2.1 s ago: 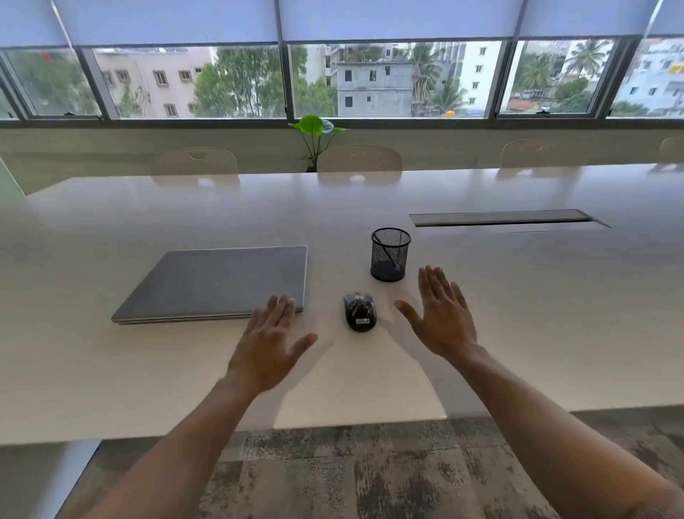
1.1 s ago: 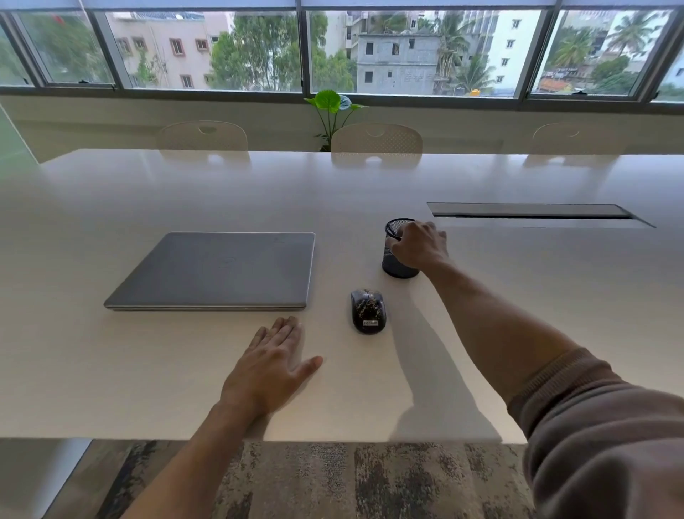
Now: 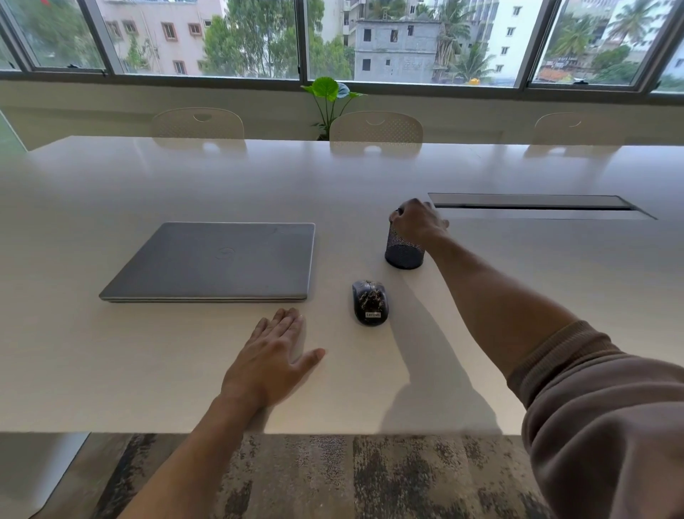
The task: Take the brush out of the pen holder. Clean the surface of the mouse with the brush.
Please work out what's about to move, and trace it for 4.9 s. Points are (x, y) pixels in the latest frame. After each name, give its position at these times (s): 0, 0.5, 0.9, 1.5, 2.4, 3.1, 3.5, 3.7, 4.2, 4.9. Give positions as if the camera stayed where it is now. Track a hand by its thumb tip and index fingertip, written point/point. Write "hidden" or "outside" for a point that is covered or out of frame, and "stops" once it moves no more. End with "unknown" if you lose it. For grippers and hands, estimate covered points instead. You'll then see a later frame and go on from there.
small blue brush with white bristles: (401, 216) (435, 205) (461, 250) (469, 293) (498, 335) (514, 487) outside outside outside outside
black Lenovo mouse: (371, 303) (371, 303) (371, 303) (370, 302) (376, 326) (378, 420) (356, 485) (346, 509) outside outside
left hand: (322, 347)/(297, 306) (323, 347)/(299, 306) (369, 332)/(347, 267) (379, 331)/(365, 265) (384, 363)/(371, 285) (391, 479)/(370, 358) outside/(352, 417) outside/(343, 434) outside/(350, 463) outside/(360, 473)
right hand: (398, 213)/(402, 225) (437, 184)/(430, 202) (474, 225)/(456, 236) (474, 274)/(459, 281) (477, 297)/(462, 305) (484, 355)/(468, 365) (457, 396)/(442, 406) (437, 413)/(421, 423) (446, 436)/(431, 447) (457, 446)/(442, 460)

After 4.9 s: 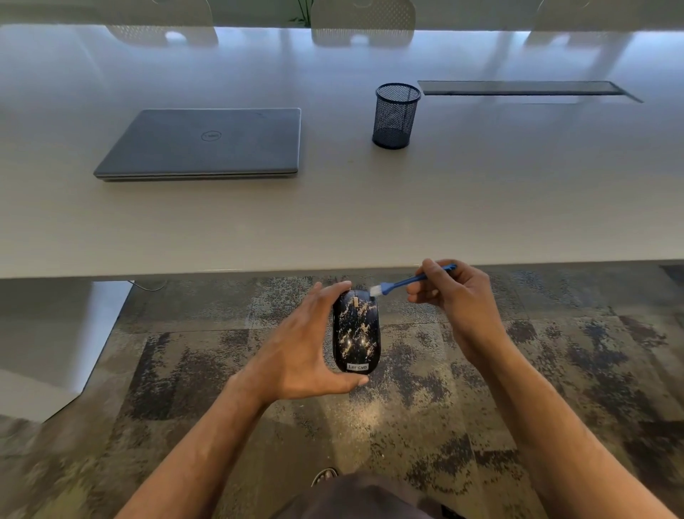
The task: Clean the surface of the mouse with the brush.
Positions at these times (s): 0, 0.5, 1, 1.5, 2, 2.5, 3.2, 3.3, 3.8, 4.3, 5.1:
small blue brush with white bristles: (413, 279) (421, 281) (430, 285) (425, 289) (424, 292) (422, 290) (412, 291) (422, 292) (429, 295) (429, 284) (423, 274)
black Lenovo mouse: (356, 332) (359, 331) (367, 336) (371, 336) (370, 334) (361, 326) (361, 316) stops
left hand: (370, 383)/(351, 283) (373, 384)/(355, 281) (381, 387)/(363, 286) (386, 388)/(366, 287) (385, 386)/(364, 286) (375, 374)/(353, 278) (376, 365)/(354, 270) stops
right hand: (430, 261)/(417, 273) (436, 264)/(425, 274) (446, 269)/(435, 278) (438, 275)/(430, 283) (438, 277)/(429, 284) (436, 273)/(427, 280) (429, 277)/(417, 282) (442, 275)/(430, 282) (445, 278)/(434, 284) (438, 266)/(430, 274) (432, 254)/(427, 262)

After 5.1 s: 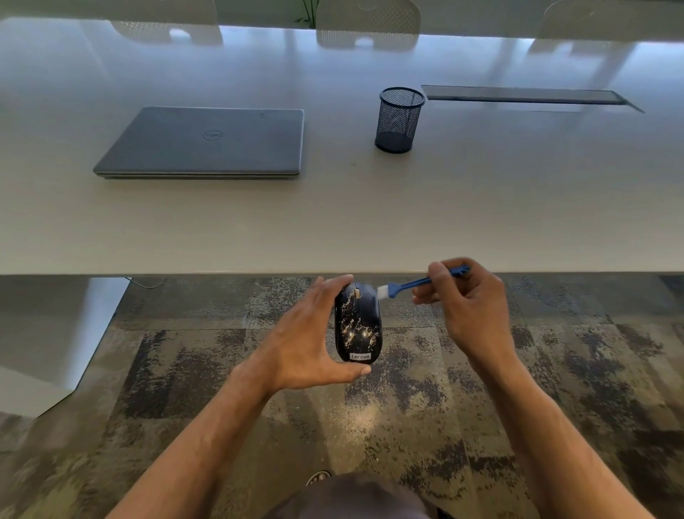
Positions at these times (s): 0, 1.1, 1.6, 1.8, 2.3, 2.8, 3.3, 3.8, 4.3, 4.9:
small blue brush with white bristles: (423, 281) (413, 289) (414, 308) (426, 307) (411, 331) (430, 339) (438, 338) (438, 326) (418, 313) (414, 314)
left hand: (372, 372)/(353, 277) (370, 369)/(355, 275) (370, 366)/(354, 273) (368, 367)/(350, 273) (368, 373)/(349, 277) (369, 379)/(349, 284) (373, 389)/(353, 289) (375, 387)/(351, 287) (374, 377)/(350, 281) (373, 371)/(350, 278)
right hand: (433, 262)/(427, 269) (426, 271)/(419, 279) (434, 293)/(424, 298) (439, 293)/(428, 298) (426, 317)/(417, 322) (448, 331)/(437, 331) (447, 325)/(442, 332) (445, 308)/(439, 313) (425, 299)/(421, 301) (423, 299)/(419, 301)

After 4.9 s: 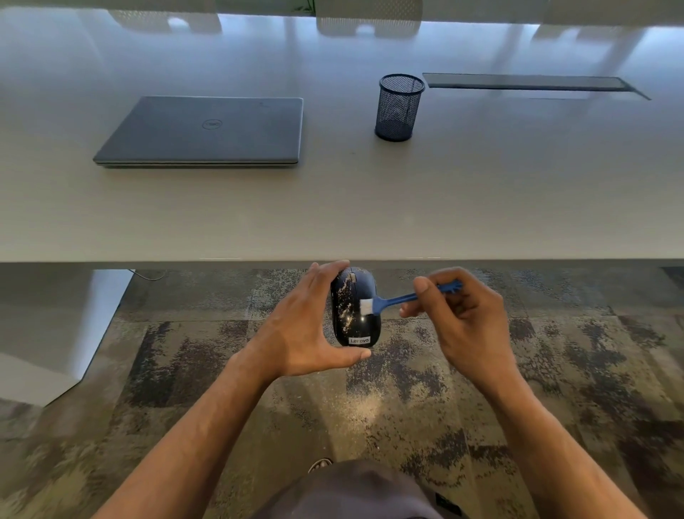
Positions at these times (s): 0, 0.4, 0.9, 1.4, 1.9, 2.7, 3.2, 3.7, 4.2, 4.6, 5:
small blue brush with white bristles: (410, 297) (405, 305) (421, 323) (430, 331) (433, 330) (421, 312) (415, 306) (423, 310) (430, 283) (427, 274) (450, 279)
black Lenovo mouse: (356, 308) (354, 309) (355, 309) (354, 312) (353, 316) (348, 333) (344, 336) (344, 339) (363, 345) (371, 348) (371, 346)
left hand: (371, 355)/(348, 265) (368, 356)/(345, 265) (370, 358)/(345, 265) (372, 360)/(345, 267) (370, 365)/(345, 269) (357, 394)/(344, 282) (355, 398)/(340, 285) (357, 401)/(342, 285) (375, 409)/(358, 288) (382, 412)/(365, 293) (388, 408)/(369, 292)
right hand: (419, 282)/(415, 286) (415, 292)/(411, 294) (440, 304)/(431, 308) (439, 322)/(433, 323) (444, 321)/(436, 323) (439, 300)/(428, 301) (430, 293)/(420, 297) (441, 288)/(427, 297) (450, 271)/(436, 276) (443, 270)/(432, 268) (462, 270)/(454, 271)

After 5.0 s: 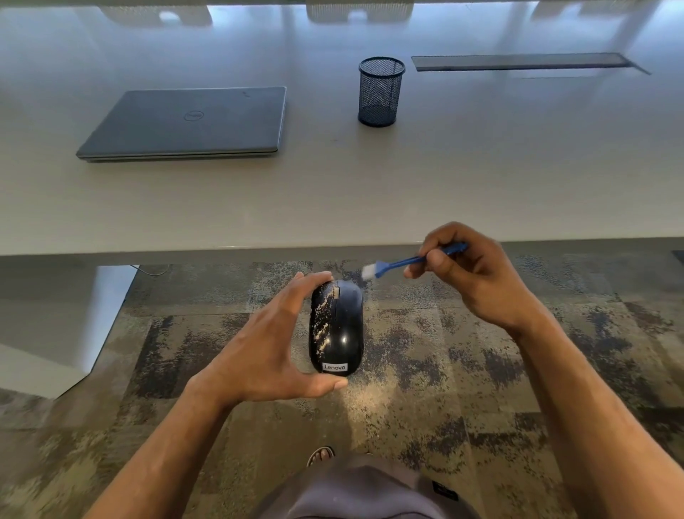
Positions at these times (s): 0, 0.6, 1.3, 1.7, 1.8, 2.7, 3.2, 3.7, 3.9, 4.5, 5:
small blue brush with white bristles: (415, 260) (385, 250) (396, 244) (390, 255) (387, 243) (359, 219) (387, 238) (372, 292) (370, 275) (371, 282) (383, 275)
black Lenovo mouse: (336, 329) (339, 320) (328, 307) (319, 299) (319, 297) (314, 290) (305, 282) (295, 276) (298, 282) (303, 292) (304, 297)
left hand: (350, 389)/(335, 276) (351, 377)/(336, 270) (341, 360)/(323, 259) (331, 350)/(316, 251) (332, 348)/(316, 249) (325, 341)/(313, 245) (318, 333)/(300, 237) (305, 331)/(290, 228) (305, 339)/(293, 229) (309, 350)/(298, 237) (311, 355)/(300, 244)
right hand: (425, 251)/(420, 252) (399, 239)/(389, 244) (402, 223)/(395, 233) (397, 232)/(393, 244) (392, 221)/(390, 233) (362, 197)/(362, 210) (406, 221)/(394, 230) (383, 271)/(369, 278) (383, 257)/(370, 262) (383, 261)/(372, 266) (392, 260)/(382, 265)

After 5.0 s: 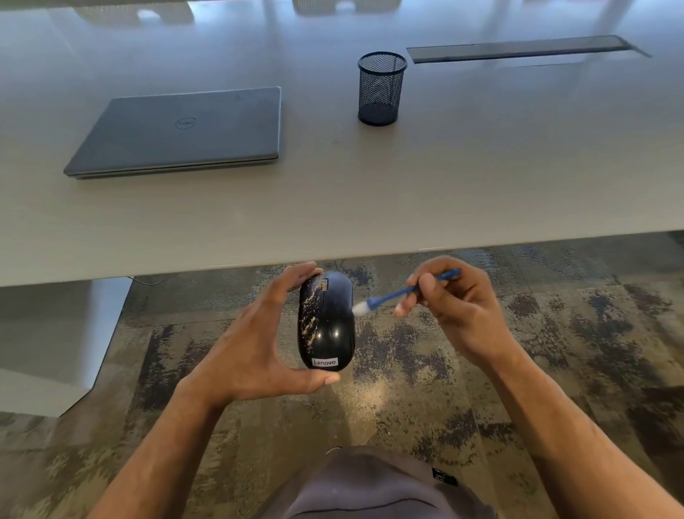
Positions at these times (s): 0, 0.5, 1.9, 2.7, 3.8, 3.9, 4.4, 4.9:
small blue brush with white bristles: (406, 291) (409, 286) (401, 256) (405, 302) (413, 291) (416, 283) (409, 322) (406, 323)
left hand: (338, 383)/(317, 264) (340, 389)/(319, 267) (350, 377)/(330, 261) (343, 370)/(320, 257) (345, 373)/(321, 258) (347, 379)/(325, 262) (340, 383)/(318, 265) (334, 377)/(308, 260)
right hand: (416, 275)/(405, 281) (427, 272)/(413, 273) (417, 244)/(403, 252) (426, 291)/(407, 294) (426, 275)/(412, 277) (435, 273)/(418, 274) (421, 321)/(412, 311) (415, 329)/(400, 321)

